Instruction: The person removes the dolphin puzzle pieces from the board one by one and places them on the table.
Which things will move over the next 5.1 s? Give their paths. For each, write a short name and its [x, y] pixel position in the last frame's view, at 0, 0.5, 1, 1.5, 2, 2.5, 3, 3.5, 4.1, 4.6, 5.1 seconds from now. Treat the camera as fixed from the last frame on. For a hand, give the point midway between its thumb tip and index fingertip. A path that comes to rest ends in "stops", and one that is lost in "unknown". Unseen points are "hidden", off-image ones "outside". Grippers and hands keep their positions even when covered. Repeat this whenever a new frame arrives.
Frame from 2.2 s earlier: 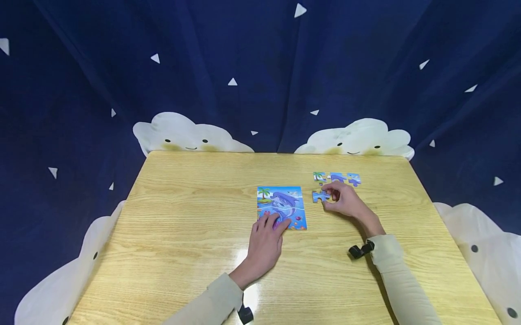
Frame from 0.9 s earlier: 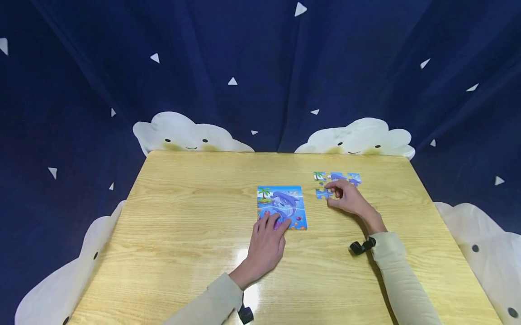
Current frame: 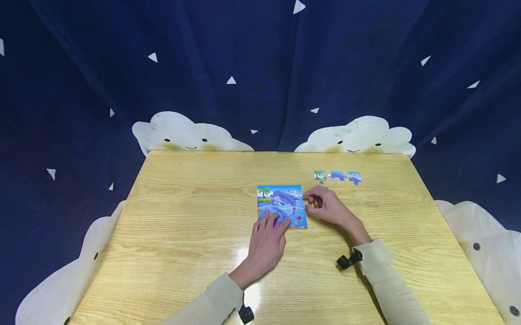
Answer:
puzzle piece with dolphin belly: [281, 206] [281, 206] [281, 205] [281, 205] [280, 205] [280, 205] [281, 205] [281, 206] [289, 204] [304, 201] [325, 195]
right hand: [307, 203] [289, 206] [286, 208] [287, 208] [285, 206] [285, 206] [286, 206] [286, 206] [294, 205] [311, 202] [332, 196]

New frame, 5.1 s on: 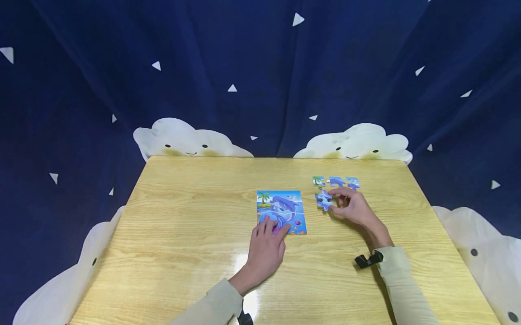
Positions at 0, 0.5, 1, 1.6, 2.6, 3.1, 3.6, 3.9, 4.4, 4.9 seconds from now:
puzzle piece with dolphin belly: [324, 200] [338, 199] stops
right hand: [331, 202] [345, 199] [344, 198] [345, 198] [308, 211] [300, 213] stops

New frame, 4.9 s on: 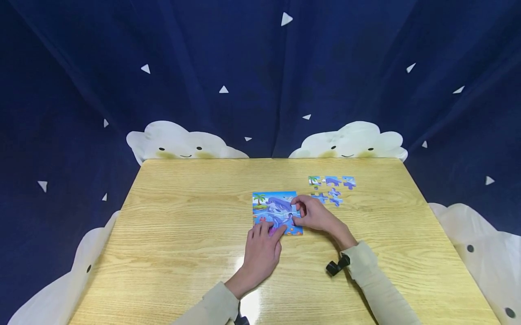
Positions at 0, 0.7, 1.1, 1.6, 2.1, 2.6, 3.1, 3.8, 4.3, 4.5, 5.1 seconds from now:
blue puzzle piece with dolphin body and waves: [293, 211] [290, 210] [295, 208] [307, 202] [322, 199] [339, 196] [349, 196] stops
right hand: [294, 213] [296, 211] [302, 208] [314, 203] [329, 201] [344, 197] [354, 196] [357, 197] [357, 197] [357, 197] [351, 201]

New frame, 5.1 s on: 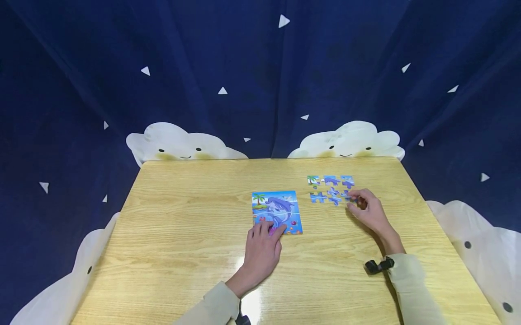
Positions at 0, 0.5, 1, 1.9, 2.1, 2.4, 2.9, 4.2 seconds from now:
left hand: [284, 231] [284, 231] [284, 231] [263, 217] [263, 216] unknown
right hand: [349, 200] [328, 209] [292, 215] [279, 219] [277, 218] [269, 221] stops

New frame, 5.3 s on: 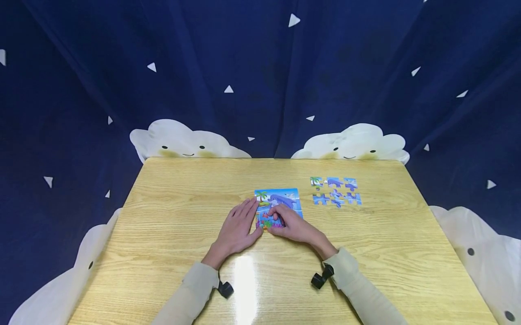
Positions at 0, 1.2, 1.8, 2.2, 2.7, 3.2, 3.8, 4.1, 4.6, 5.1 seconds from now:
puzzle piece with red fish and green coral: [265, 221] [265, 221] [268, 220] [283, 219] [304, 218] [319, 216] stops
right hand: [271, 223] [271, 225] [278, 222] [290, 221] [308, 220] [323, 219] [326, 218] [327, 218] [327, 218] [322, 217]

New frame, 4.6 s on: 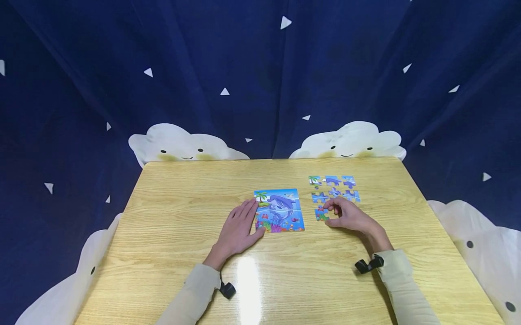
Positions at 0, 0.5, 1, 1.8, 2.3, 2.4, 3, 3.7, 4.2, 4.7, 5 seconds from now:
right hand: [326, 216] [321, 215] [305, 218] [283, 220] [283, 223] [283, 224] [284, 223] [281, 229] stops

